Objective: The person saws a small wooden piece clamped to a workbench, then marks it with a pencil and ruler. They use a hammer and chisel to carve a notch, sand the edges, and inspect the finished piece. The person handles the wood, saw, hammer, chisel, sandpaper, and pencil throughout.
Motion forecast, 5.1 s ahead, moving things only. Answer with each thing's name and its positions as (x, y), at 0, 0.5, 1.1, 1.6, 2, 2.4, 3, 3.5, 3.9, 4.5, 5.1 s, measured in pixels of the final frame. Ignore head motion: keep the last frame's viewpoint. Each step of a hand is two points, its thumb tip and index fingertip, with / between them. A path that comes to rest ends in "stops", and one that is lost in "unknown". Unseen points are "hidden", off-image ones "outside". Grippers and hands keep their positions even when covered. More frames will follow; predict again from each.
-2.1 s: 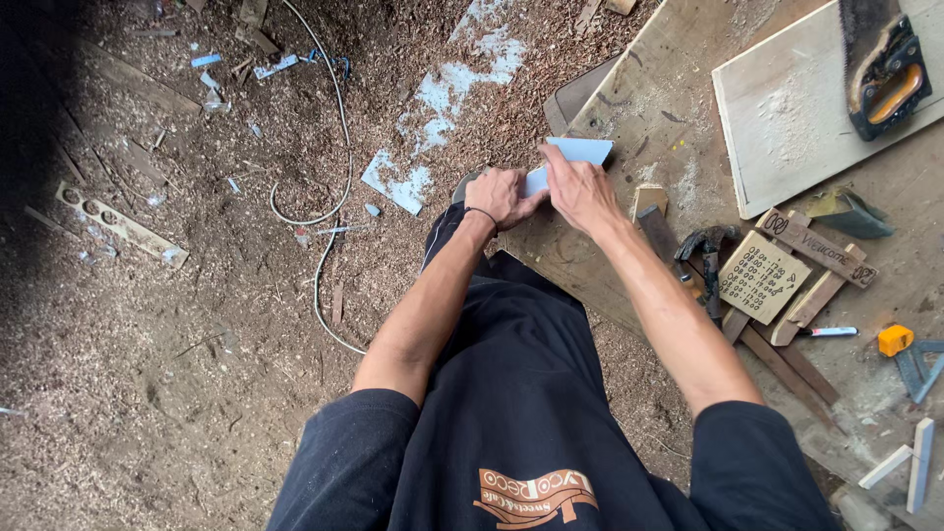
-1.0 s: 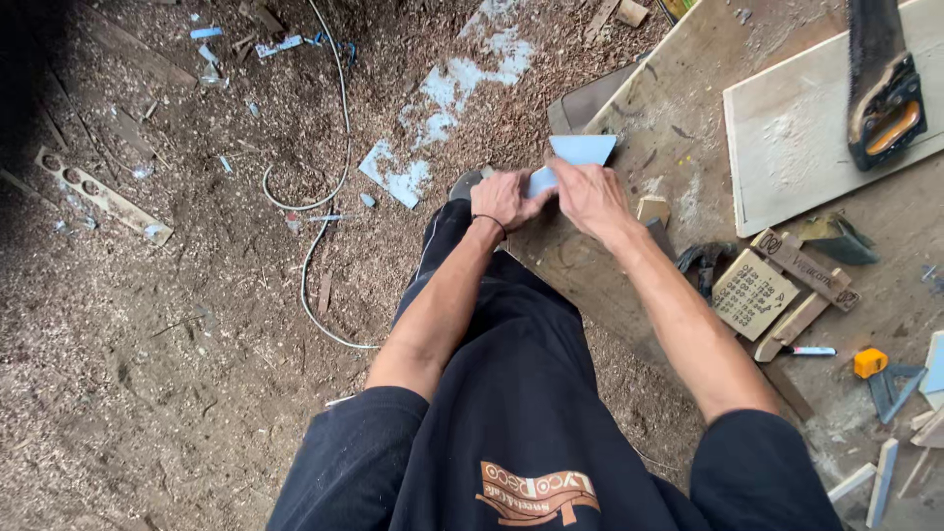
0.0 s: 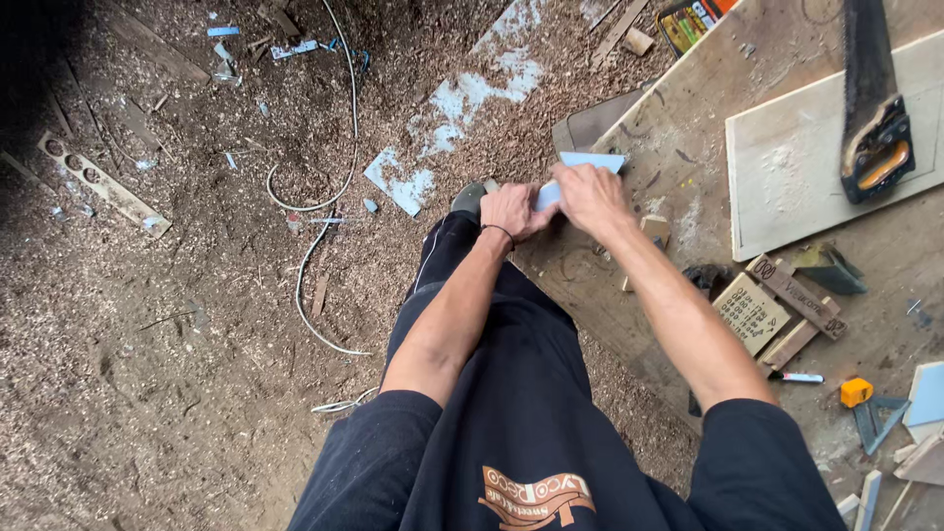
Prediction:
arrow-shaped wooden piece: (575, 168) (576, 169) (574, 186) (579, 171) (579, 171) (577, 181) (622, 132) (664, 165) (673, 182) (650, 167) (668, 218)
folded brown sandpaper: hidden hidden hidden hidden hidden (647, 145) (676, 193) (731, 196) (771, 207) (686, 225) (703, 249)
left hand: (558, 208)/(537, 199) (557, 209)/(539, 198) (565, 209)/(536, 206) (558, 209)/(535, 203) (555, 205)/(538, 198) (562, 200)/(533, 199) (587, 136)/(615, 160) (625, 168)/(635, 196) (642, 177)/(649, 204) (630, 199)/(638, 179) (668, 241)/(665, 242)
right hand: (569, 186)/(562, 181) (560, 181)/(553, 173) (577, 187)/(565, 174) (568, 188)/(563, 184) (573, 194)/(570, 197) (655, 163)/(648, 148) (658, 192)/(650, 201) (666, 188)/(731, 191) (713, 190)/(783, 195) (680, 219)/(675, 207) (688, 245)/(669, 254)

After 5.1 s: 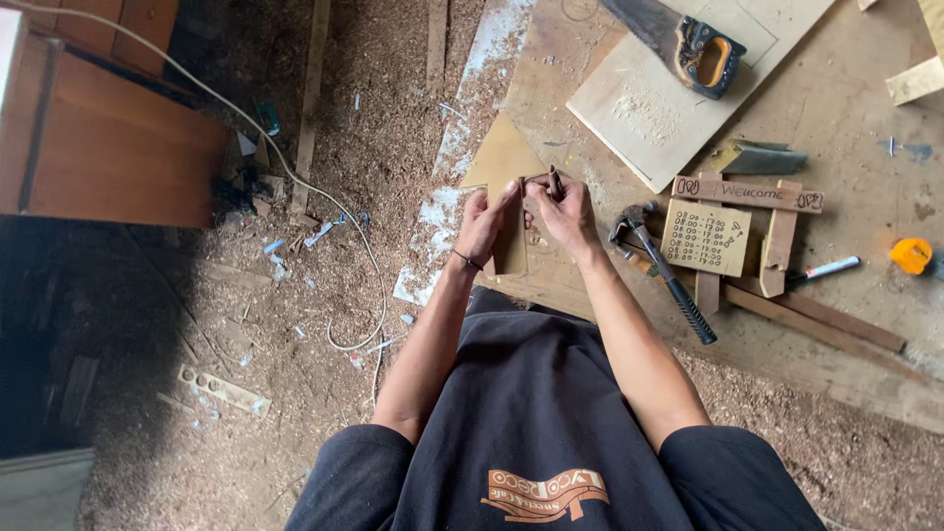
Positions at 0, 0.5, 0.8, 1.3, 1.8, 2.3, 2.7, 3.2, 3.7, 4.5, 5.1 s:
arrow-shaped wooden piece: (504, 174) (519, 182) (512, 197) (384, 262) (201, 329) (63, 354) outside outside outside outside outside
folded brown sandpaper: (555, 183) (570, 184) (562, 193) (435, 228) (263, 259) (136, 263) (35, 217) outside stops
left hand: (510, 187)/(518, 192) (526, 196)/(533, 197) (521, 209)/(527, 213) (388, 265)/(398, 260) (199, 331)/(217, 320) (54, 357)/(71, 345) outside outside outside outside outside
right hand: (532, 184)/(533, 199) (545, 189)/(542, 201) (538, 199)/(537, 208) (410, 253)/(410, 252) (250, 267)/(244, 269) (92, 273)/(94, 260) outside outside outside outside outside

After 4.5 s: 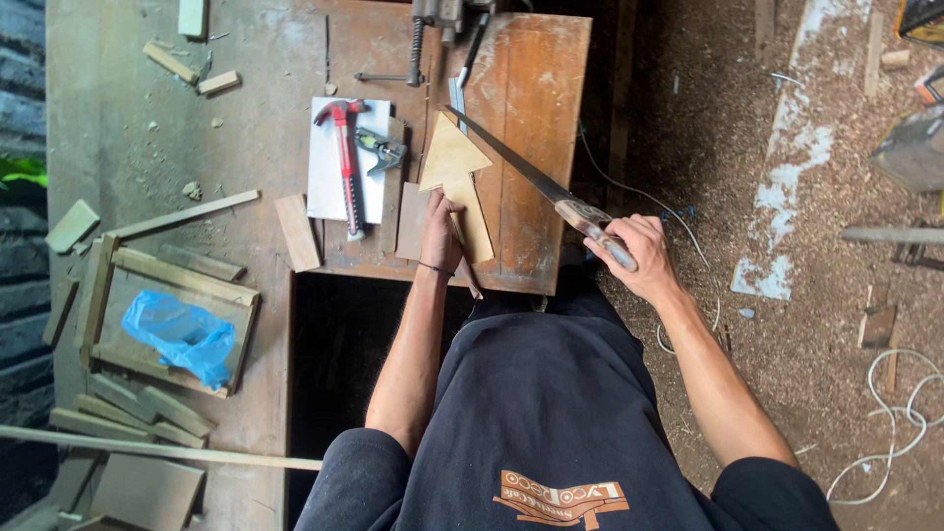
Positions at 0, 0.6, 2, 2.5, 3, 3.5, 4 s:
arrow-shaped wooden piece: (456, 173) (536, 175) (592, 50) (594, 34) (599, 15) stops
hand saw with wooden handle: (549, 187) (678, 181) (673, 68) (659, 22) outside outside outside
left hand: (458, 207)/(460, 185) (541, 194)/(540, 187) (602, 58)/(570, 32) outside/(571, 13) outside stops
right hand: (590, 247)/(606, 242) (698, 233)/(688, 243) (717, 73)/(718, 91) outside/(704, 2) outside outside outside

